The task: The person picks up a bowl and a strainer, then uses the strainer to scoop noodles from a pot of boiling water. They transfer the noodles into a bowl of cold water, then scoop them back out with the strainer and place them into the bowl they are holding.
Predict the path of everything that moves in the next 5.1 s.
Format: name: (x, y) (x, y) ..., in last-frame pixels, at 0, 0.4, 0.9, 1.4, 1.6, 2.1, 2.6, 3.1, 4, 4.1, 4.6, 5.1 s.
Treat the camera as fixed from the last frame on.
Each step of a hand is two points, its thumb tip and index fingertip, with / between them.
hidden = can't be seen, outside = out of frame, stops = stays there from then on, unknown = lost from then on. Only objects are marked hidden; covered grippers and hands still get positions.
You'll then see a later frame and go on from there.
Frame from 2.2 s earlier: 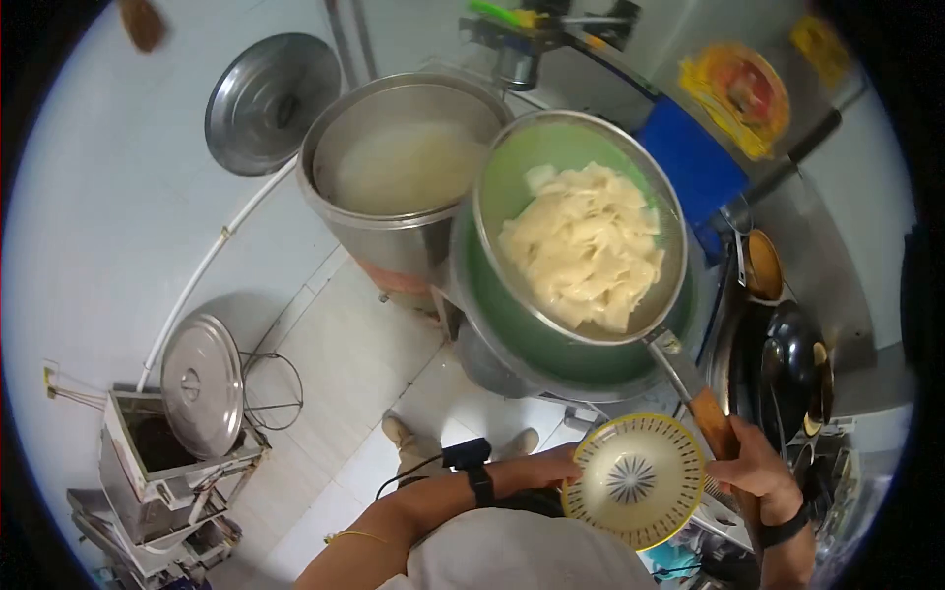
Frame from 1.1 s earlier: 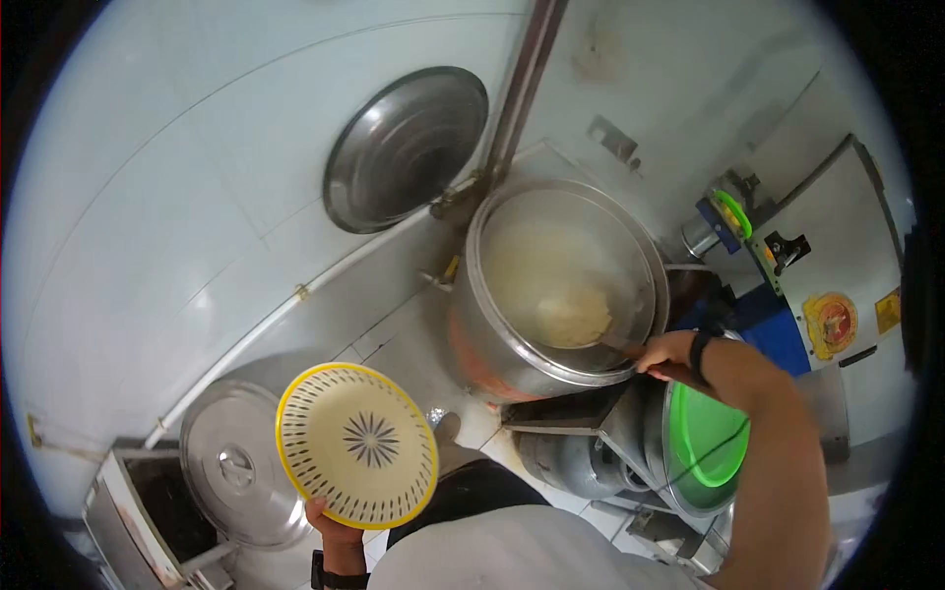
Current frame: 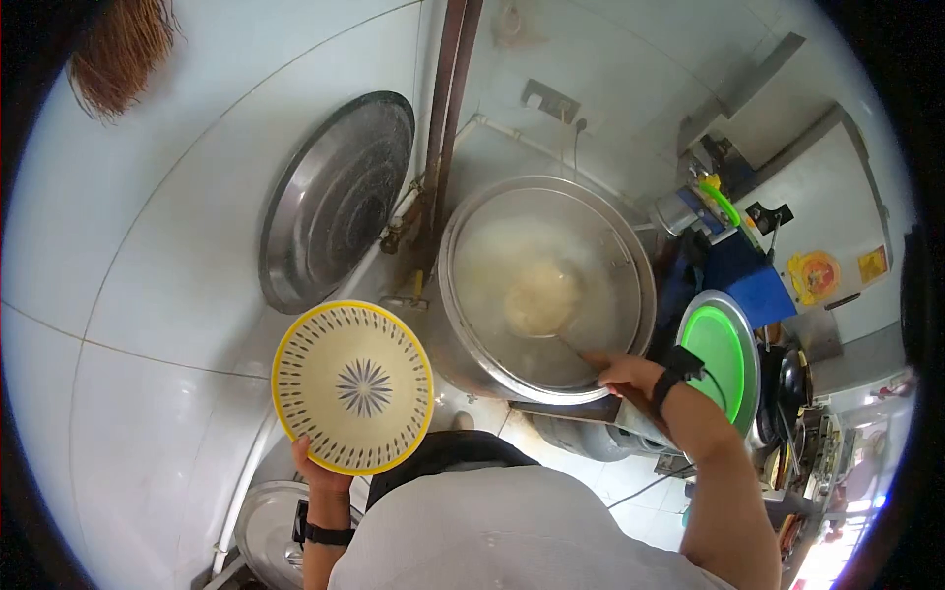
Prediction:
yellow-rimmed patterned bowl: (354, 388) (359, 381) (387, 389) (467, 283) (497, 308) (481, 325) (398, 361) (399, 391) (460, 376) (423, 358) (391, 341) (388, 342)
mesh strainer with wooden handle: (542, 295) (540, 278) (554, 341) (564, 335) (571, 338) (565, 339) (563, 339) (562, 341) (602, 345) (608, 311) (584, 289) (580, 296)
heap of flat noodles: (542, 296) (537, 277) (550, 347) (563, 346) (568, 348) (565, 348) (560, 350) (562, 351) (601, 356) (608, 321) (580, 301) (573, 308)
left hand: (305, 437)/(319, 404) (302, 430)/(321, 395) (311, 428)/(345, 391) (448, 355)/(415, 293) (472, 372)/(465, 324) (464, 377)/(433, 321) (346, 401)/(349, 354) (337, 432)/(362, 387) (370, 433)/(408, 373) (327, 423)/(355, 366) (333, 378)/(350, 339) (328, 377)/(348, 342)
right hand: (601, 385)/(598, 385) (595, 422)/(598, 412) (566, 527)/(577, 515) (551, 515)/(559, 500) (552, 518)/(559, 502) (555, 517)/(561, 500) (560, 517)/(564, 501) (559, 514)/(562, 500) (568, 506)/(566, 502) (588, 501)/(587, 497) (601, 468)/(597, 470) (592, 471)/(586, 479)

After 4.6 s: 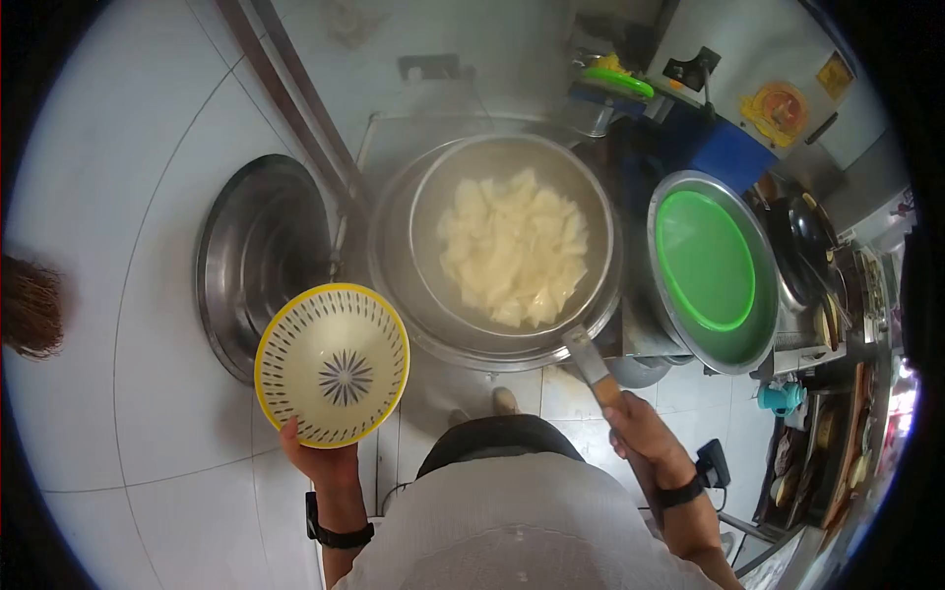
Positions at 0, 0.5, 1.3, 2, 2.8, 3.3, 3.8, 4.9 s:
yellow-rimmed patterned bowl: (332, 366) (334, 367) (338, 369) (440, 357) (770, 282) (784, 265) (830, 291) (828, 304)
mesh strainer with wooden handle: (511, 235) (511, 243) (522, 268) (582, 225) (787, 199) (814, 194) (863, 237) (863, 308)
heap of flat noodles: (512, 248) (510, 257) (520, 278) (578, 240) (767, 240) (778, 240) (832, 284) (828, 306)
left hand: (292, 416)/(301, 378) (293, 417)/(304, 381) (299, 416)/(307, 384) (391, 407)/(401, 376) (764, 288)/(751, 266) (778, 282)/(763, 253) (825, 307)/(817, 285) (830, 320)/(822, 299)
right hand: (604, 409)/(606, 412) (598, 415)/(599, 424) (597, 433)/(597, 440) (678, 457)/(682, 450) (809, 369)/(813, 362) (818, 360)/(822, 358) (850, 363)/(850, 364) (848, 390)/(852, 390)

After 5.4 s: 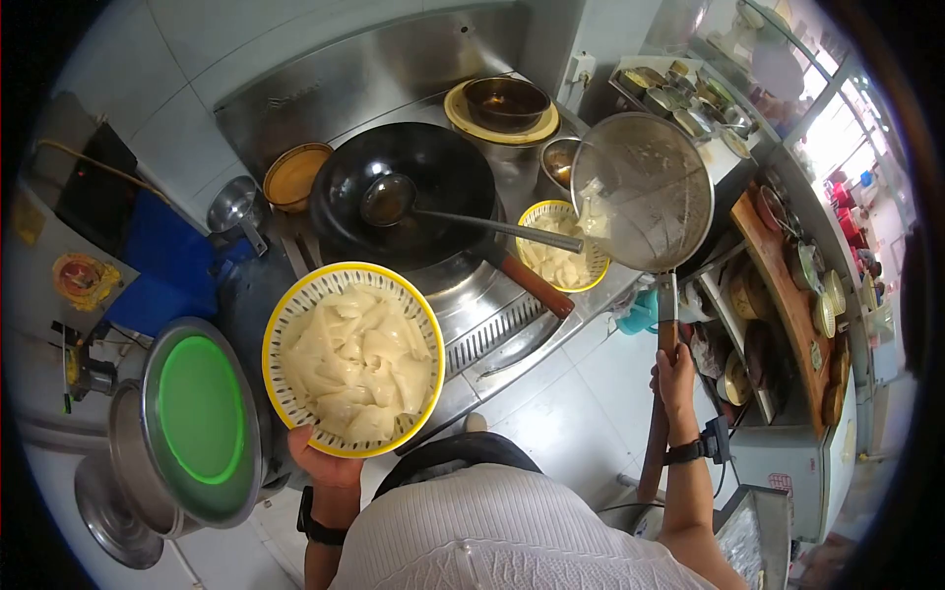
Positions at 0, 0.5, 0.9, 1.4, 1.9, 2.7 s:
yellow-rimmed patterned bowl: (354, 360) (379, 355) (379, 347) (350, 357) (338, 377) (413, 410)
mesh strainer with wooden handle: (642, 192) (650, 182) (553, 108) (388, 177) (316, 190) (210, 408)
heap of flat noodles: (356, 364) (383, 360) (382, 353) (354, 361) (341, 381) (414, 410)
left hand: (306, 427)/(316, 375) (330, 416)/(342, 367) (333, 403)/(350, 351) (322, 422)/(330, 368) (326, 443)/(321, 387) (376, 456)/(389, 419)
right hand: (659, 351)/(665, 351) (666, 357)/(666, 359) (641, 390)/(648, 373) (632, 374)/(648, 347) (613, 341)/(615, 307) (522, 346)/(513, 339)

